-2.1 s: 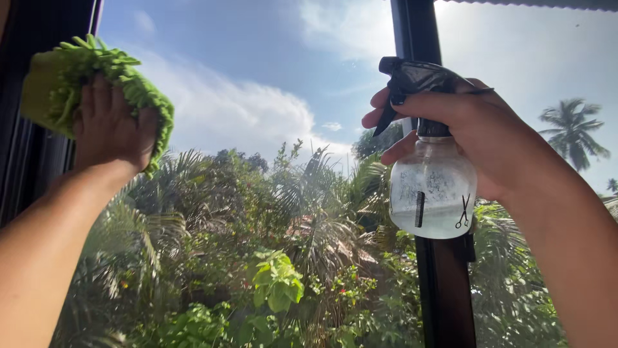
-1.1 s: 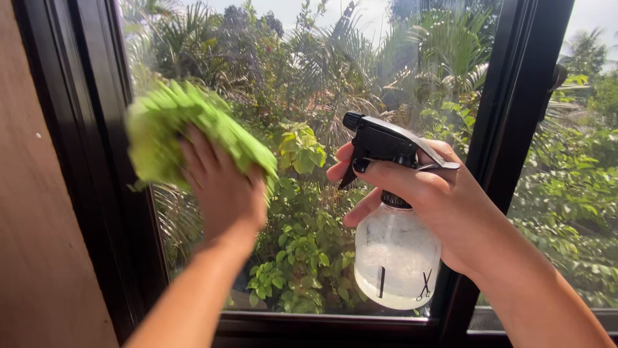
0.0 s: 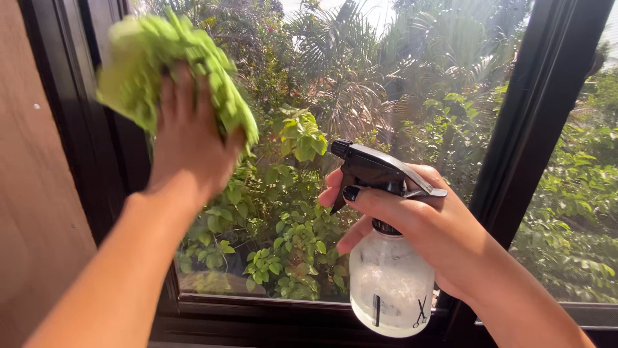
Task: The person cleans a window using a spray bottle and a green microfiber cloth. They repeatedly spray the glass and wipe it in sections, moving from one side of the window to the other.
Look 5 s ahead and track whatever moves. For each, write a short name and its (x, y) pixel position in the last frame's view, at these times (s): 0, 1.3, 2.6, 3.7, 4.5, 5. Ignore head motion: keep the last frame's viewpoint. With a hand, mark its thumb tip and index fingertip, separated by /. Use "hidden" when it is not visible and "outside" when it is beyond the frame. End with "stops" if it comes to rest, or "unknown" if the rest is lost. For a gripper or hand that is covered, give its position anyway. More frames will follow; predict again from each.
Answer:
green microfiber cloth: (176, 82) (169, 188) outside outside (183, 344) outside
clear spray bottle with black trigger: (390, 246) (399, 261) outside outside outside outside
left hand: (241, 126)/(199, 73) (236, 215)/(189, 174) outside outside/(370, 344) outside outside
right hand: (357, 196)/(333, 188) (367, 217)/(344, 204) (404, 332)/(381, 312) outside outside outside

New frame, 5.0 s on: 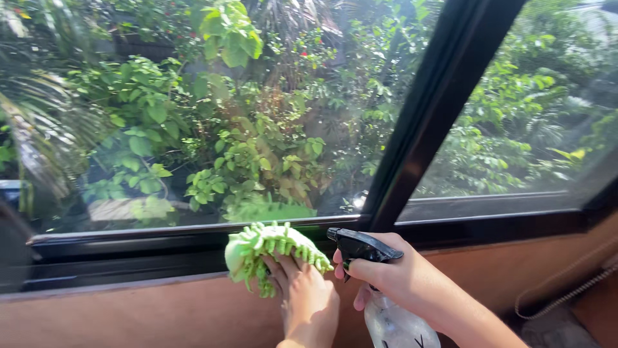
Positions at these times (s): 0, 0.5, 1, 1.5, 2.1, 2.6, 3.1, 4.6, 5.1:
green microfiber cloth: (273, 253) (219, 251) (97, 258) (251, 240) (96, 249) (52, 247) (209, 256) (294, 256) (174, 243)
clear spray bottle with black trigger: (388, 298) (374, 294) (324, 292) (347, 299) (350, 302) (308, 313) (326, 313) (371, 285) (356, 290)
left hand: (317, 273)/(292, 242) (268, 269)/(231, 246) (150, 255)/(140, 251) (307, 259)/(271, 236) (158, 242)/(119, 229) (67, 242)/(8, 237) (241, 252)/(198, 224) (349, 248)/(324, 210) (178, 246)/(153, 216)
right hand: (349, 267)/(340, 266) (331, 269)/(323, 265) (288, 267)/(277, 263) (312, 267)/(303, 265) (314, 251)/(312, 265) (264, 268)/(266, 279) (282, 272)/(281, 275) (337, 250)/(333, 249) (321, 254)/(315, 251)

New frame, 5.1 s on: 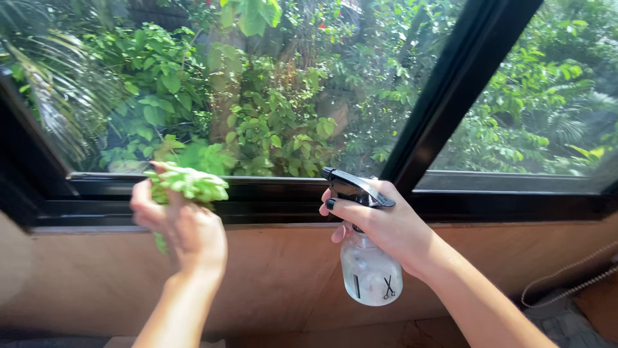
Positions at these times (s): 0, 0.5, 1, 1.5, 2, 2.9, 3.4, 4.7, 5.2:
green microfiber cloth: (185, 191) (88, 172) (271, 194) (310, 196) (324, 201) (200, 179) (244, 176) (47, 88) (199, 70)
clear spray bottle with black trigger: (367, 242) (335, 244) (358, 236) (399, 241) (408, 262) (382, 243) (378, 234) (291, 211) (323, 172)
left hand: (188, 196)/(166, 161) (104, 193)/(82, 178) (302, 202)/(307, 182) (327, 208)/(335, 186) (347, 211)/(351, 191) (233, 180)/(200, 152) (277, 195)/(283, 147) (114, 101)/(12, 28) (246, 108)/(233, 31)
right hand: (333, 205)/(327, 203) (299, 215)/(293, 206) (326, 202)/(319, 200) (370, 207)/(364, 203) (378, 225)/(370, 222) (351, 207)/(342, 203) (345, 197)/(335, 195) (240, 177)/(237, 168) (290, 132)/(276, 127)

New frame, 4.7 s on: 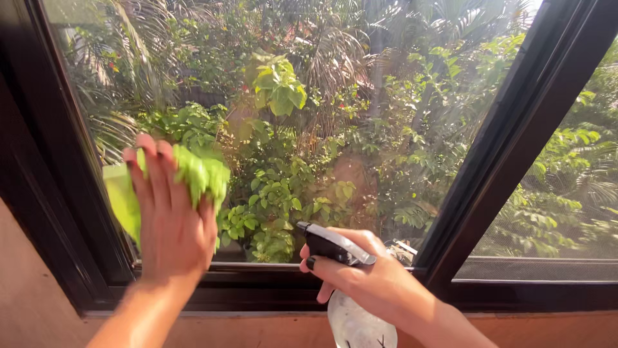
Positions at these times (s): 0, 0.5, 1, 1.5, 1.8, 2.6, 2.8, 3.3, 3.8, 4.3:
green microfiber cloth: (169, 189) (277, 171) (282, 63) (284, 215) (286, 111) (318, 69) outside (371, 39) outside outside
clear spray bottle with black trigger: (355, 298) (385, 262) (405, 258) (425, 248) (445, 205) (522, 145) (549, 125) (616, 91) outside outside
left hand: (209, 195)/(160, 150) (309, 198)/(307, 144) (329, 84)/(316, 11) (315, 237)/(328, 189) (330, 139)/(321, 67) (363, 104)/(378, 47) outside (384, 66)/(450, 42) outside outside
right hand: (311, 263)/(304, 253) (354, 225)/(342, 220) (375, 219)/(362, 210) (392, 201)/(379, 193) (407, 162)/(390, 156) (483, 91)/(459, 85) (514, 66)/(492, 60) (593, 14)/(561, 16) outside/(598, 2) outside/(599, 19)

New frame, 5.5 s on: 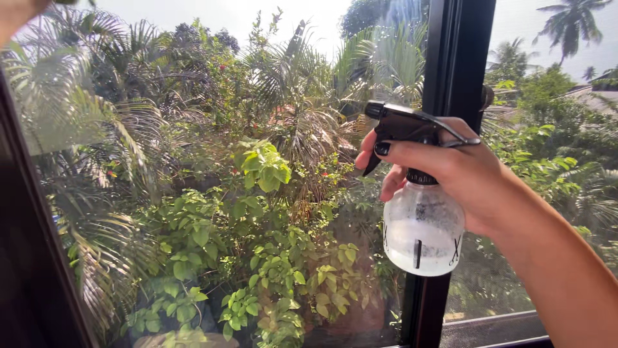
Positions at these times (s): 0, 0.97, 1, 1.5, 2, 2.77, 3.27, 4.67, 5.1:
green microfiber cloth: hidden outside (1, 142) (118, 166) (287, 188) (234, 25) (301, 147) outside outside
clear spray bottle with black trigger: (422, 196) (370, 261) (369, 262) (365, 275) (409, 280) (444, 254) (476, 198) (570, 110) (610, 96)
left hand: (96, 13)/outside (21, 166)/outside (21, 166)/outside (162, 172)/(128, 137) (312, 225)/(332, 182) (325, 22)/(324, 22) (322, 176)/(354, 135) outside outside
right hand: (385, 149)/(371, 147) (336, 216)/(317, 211) (334, 218)/(315, 213) (327, 234)/(307, 227) (370, 232)/(353, 225) (404, 202)/(385, 193) (435, 143)/(414, 135) (532, 38)/(499, 48) (571, 18)/(534, 25)

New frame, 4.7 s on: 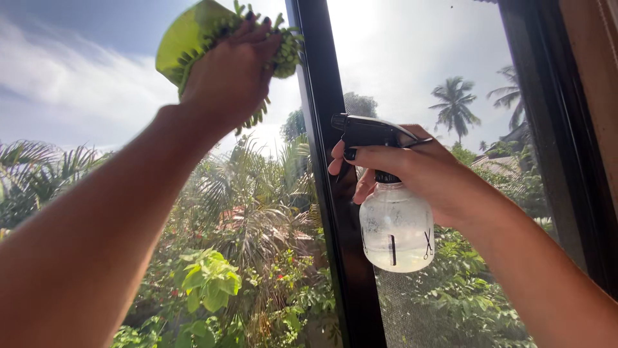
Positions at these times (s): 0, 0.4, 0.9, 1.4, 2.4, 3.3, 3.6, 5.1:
green microfiber cloth: (224, 50) (216, 16) (194, 62) (163, 126) outside outside outside outside
clear spray bottle with black trigger: (393, 197) (408, 187) (403, 159) (356, 209) outside outside outside outside
black-framed sliding mesh screen: (449, 164) (449, 164) (449, 164) (449, 164) (431, 276) (242, 319) outside outside
left hand: (265, 65)/(280, 37) (253, 13)/(256, 2) (264, 59)/(270, 34) (226, 134)/(231, 93) outside/(271, 330) outside outside outside
right hand: (353, 155)/(341, 159) (368, 143)/(354, 145) (364, 112)/(349, 109) (320, 158)/(308, 151) (363, 321)/(358, 304) outside outside outside

